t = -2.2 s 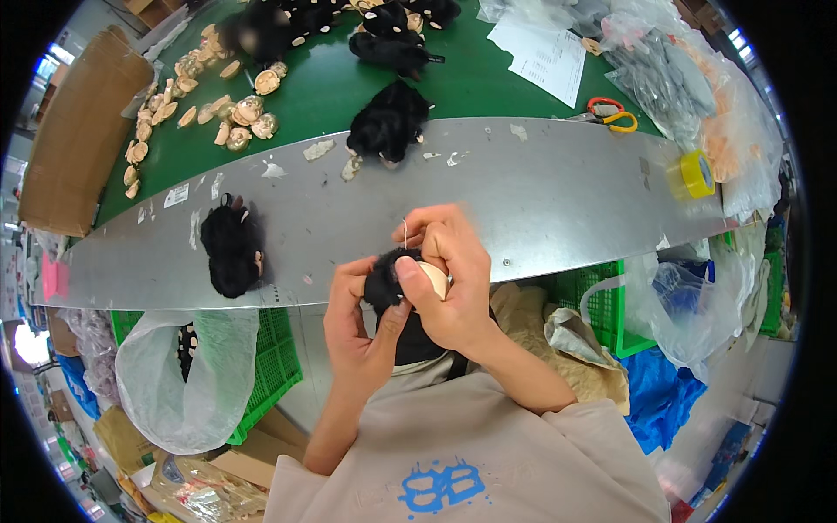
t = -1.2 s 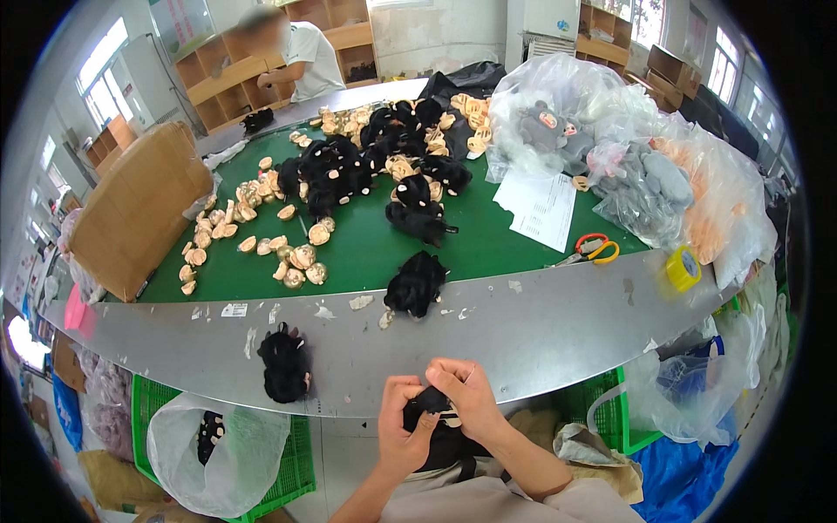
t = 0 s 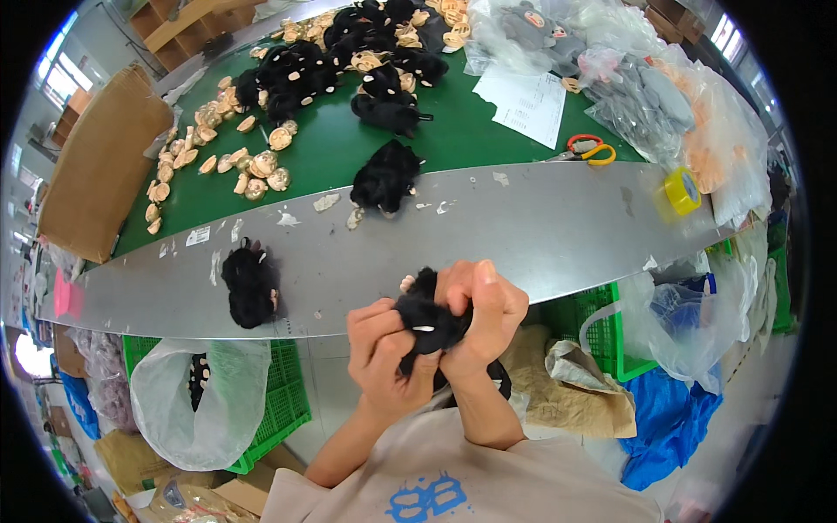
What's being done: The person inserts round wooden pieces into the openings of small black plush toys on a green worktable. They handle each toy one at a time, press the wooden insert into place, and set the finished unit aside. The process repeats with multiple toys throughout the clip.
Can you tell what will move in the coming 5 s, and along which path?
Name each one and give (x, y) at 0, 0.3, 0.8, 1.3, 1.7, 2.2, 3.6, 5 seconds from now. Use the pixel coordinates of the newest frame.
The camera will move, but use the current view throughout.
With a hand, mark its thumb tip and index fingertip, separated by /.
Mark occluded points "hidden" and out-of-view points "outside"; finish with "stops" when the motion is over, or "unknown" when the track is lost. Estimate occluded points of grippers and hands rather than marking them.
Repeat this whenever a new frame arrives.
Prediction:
black plush toy: (430, 318) (452, 327) (425, 327) (382, 319) (272, 283) (284, 271) (292, 283) (292, 283)
black plush toy: (386, 178) (386, 178) (386, 178) (386, 178) (386, 178) (386, 178) (418, 297) (369, 309)
gold domed face piece: (279, 179) (279, 179) (279, 179) (279, 179) (279, 179) (278, 178) (444, 342) (428, 330)
left hand: (442, 337)/(419, 336) (467, 367)/(449, 361) (424, 344)/(396, 340) (382, 320)/(351, 295) (235, 278)/(211, 256) (326, 302)/(308, 271) (402, 314)/(406, 299) (392, 329)/(382, 302)
right hand: (483, 267)/(462, 311) (550, 283)/(498, 311) (495, 302)/(455, 318) (414, 345)/(415, 341) (438, 284)/(429, 291) (273, 186)/(293, 167) (437, 356)/(419, 356) (415, 348)/(412, 314)

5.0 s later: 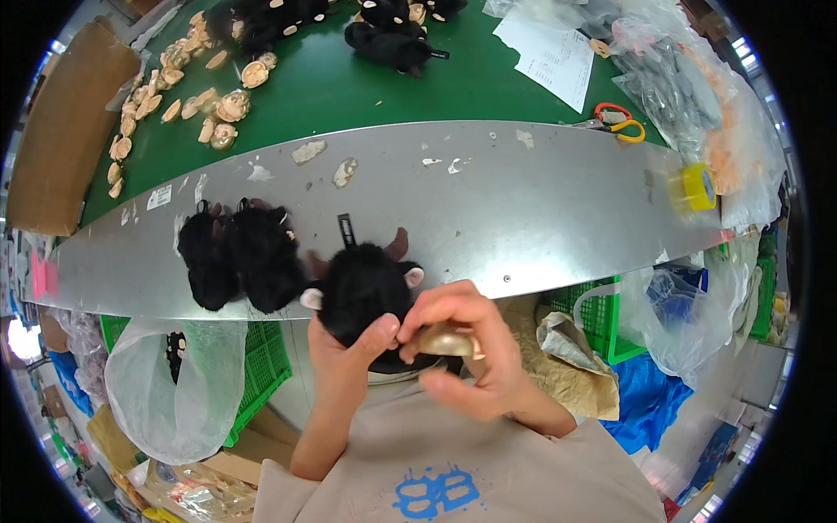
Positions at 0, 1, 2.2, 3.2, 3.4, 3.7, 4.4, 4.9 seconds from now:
black plush toy: (362, 293) (376, 322) (379, 328) (378, 339) (378, 336) (378, 337) (371, 333) (372, 330)
gold domed face piece: (446, 343) (472, 329) (463, 327) (460, 327) (453, 326) (457, 324) (451, 335) (444, 336)
left hand: (392, 323)/(378, 284) (370, 325)/(366, 288) (405, 330)/(397, 294) (392, 356)/(380, 308) (396, 356)/(390, 305) (400, 348)/(387, 311) (378, 337)/(359, 301) (387, 336)/(371, 305)
right hand: (427, 363)/(423, 318) (458, 344)/(462, 295) (452, 315)/(433, 294) (448, 320)/(436, 297) (439, 319)/(432, 296) (444, 319)/(433, 298) (436, 330)/(427, 308) (419, 334)/(426, 306)

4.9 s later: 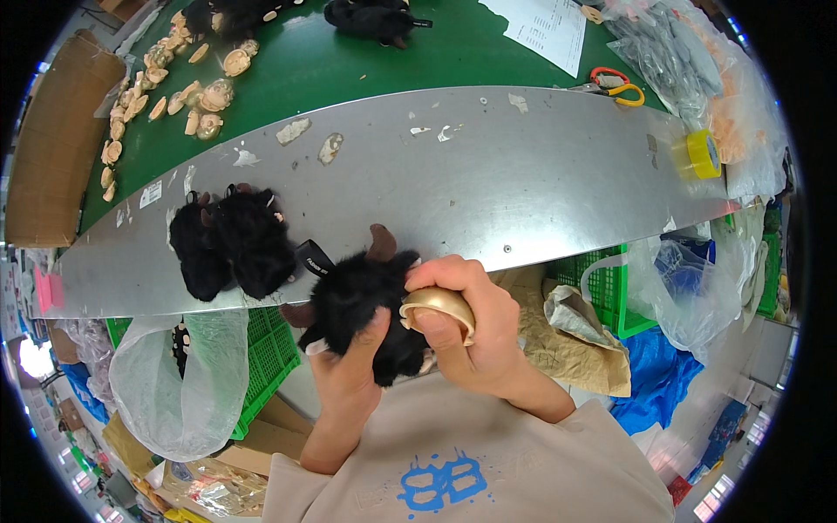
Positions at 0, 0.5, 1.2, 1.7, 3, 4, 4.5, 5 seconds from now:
black plush toy: (362, 309) (357, 276) (378, 308) (387, 307) (367, 291) (390, 313) (388, 326) (392, 355)
gold domed face piece: (438, 312) (410, 273) (433, 295) (414, 262) (408, 284) (433, 324) hidden hidden
left hand: (379, 315)/(362, 283) (387, 292)/(339, 282) (370, 314)/(378, 295) (375, 326)/(387, 287) (377, 291)/(367, 275) (402, 335)/(393, 298) (375, 327)/(370, 307) (381, 359)/(374, 368)
right hand: (411, 311)/(417, 281) (382, 270)/(399, 242) (397, 310)/(402, 265) (389, 272)/(387, 237) (391, 298)/(399, 242) (448, 348)/(396, 280) (409, 365)/(395, 289) (427, 363)/(433, 368)

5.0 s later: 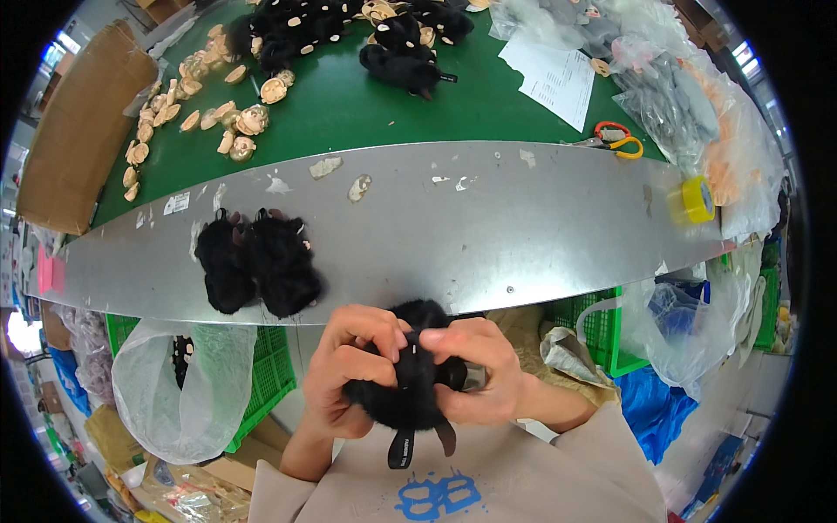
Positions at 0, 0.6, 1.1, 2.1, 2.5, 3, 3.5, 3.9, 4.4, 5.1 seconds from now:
black plush toy: (408, 373) (401, 371) (389, 378) (420, 434) (435, 365) (443, 370) (425, 341) (408, 336) (418, 334) (408, 337)
left hand: (399, 376)/(394, 381) (416, 376)/(387, 367) (381, 366)/(369, 377) (401, 432)/(400, 415) (435, 372)/(405, 360) (435, 387)/(410, 370) (417, 361)/(395, 364) (422, 339)/(395, 301) (398, 366)/(381, 314) (390, 330)/(380, 297)
right hand: (436, 383)/(442, 386) (412, 399)/(404, 355) (408, 395)/(399, 363) (435, 463)/(445, 447) (442, 376)/(449, 366) (462, 383)/(465, 370) (429, 371)/(440, 353) (436, 363)/(432, 348) (414, 358)/(417, 292) (403, 352)/(406, 298)

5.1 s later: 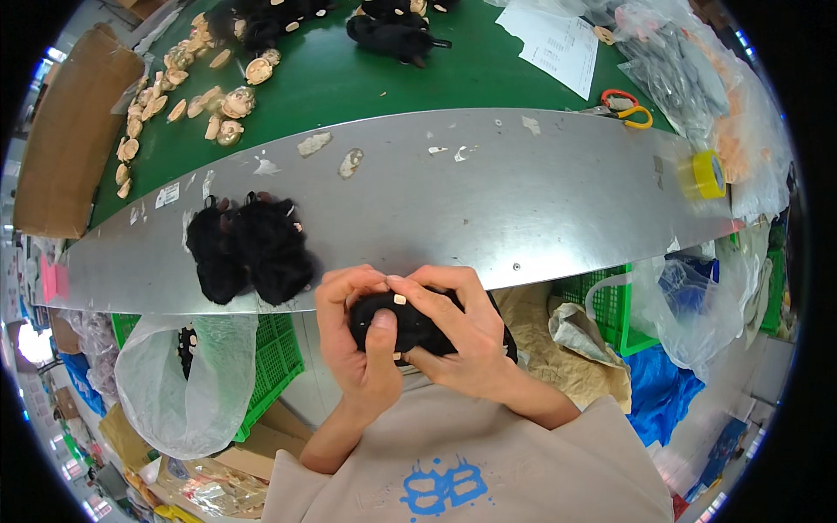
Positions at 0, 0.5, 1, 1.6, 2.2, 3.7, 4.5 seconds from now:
black plush toy: (405, 323) (407, 320) (398, 263) (384, 243) (366, 242) (378, 355) (401, 333)
slotted round beige disc: hidden hidden hidden hidden outside (403, 341) (410, 304)
left hand: (385, 317)/(373, 280) (416, 333)/(411, 282) (389, 295)/(363, 247) (373, 285)/(353, 270) (374, 269)/(348, 255) (405, 349)/(386, 332) (368, 290)/(352, 280)
right hand: (403, 338)/(401, 281) (421, 332)/(414, 291) (455, 176)/(445, 138) outside outside (386, 312)/(399, 295) (422, 237)/(429, 273)

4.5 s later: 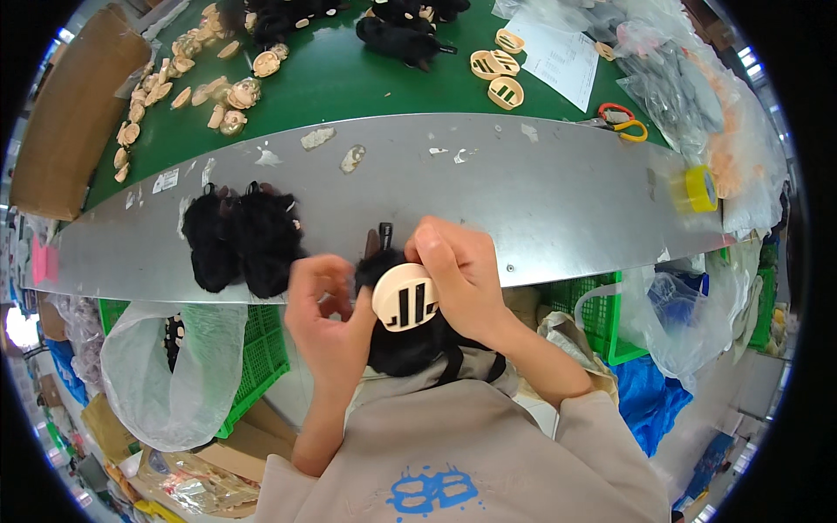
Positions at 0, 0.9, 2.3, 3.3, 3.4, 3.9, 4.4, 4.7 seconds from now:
black plush toy: (395, 327) (418, 330) (397, 304) (390, 269) (386, 265) (259, 234) (262, 243) (262, 243)
gold domed face piece: (265, 64) (265, 64) (265, 64) (265, 64) (265, 64) (265, 64) (261, 71) (303, 42)
slotted round beige disc: (405, 298) (430, 292) hidden hidden hidden hidden hidden hidden
left hand: (363, 284)/(348, 274) (389, 296)/(399, 279) (392, 275)/(387, 284) (355, 282)/(353, 296) (348, 280)/(345, 292) (294, 260)/(275, 226) (362, 278)/(364, 268) (354, 281)/(357, 275)
right hand: (421, 231)/(425, 269) (399, 322)/(415, 250) (393, 254)/(386, 243) (389, 262)/(400, 219) (387, 262)/(401, 215) (435, 213)/(431, 200) (266, 68)/(273, 56) (308, 48)/(314, 37)

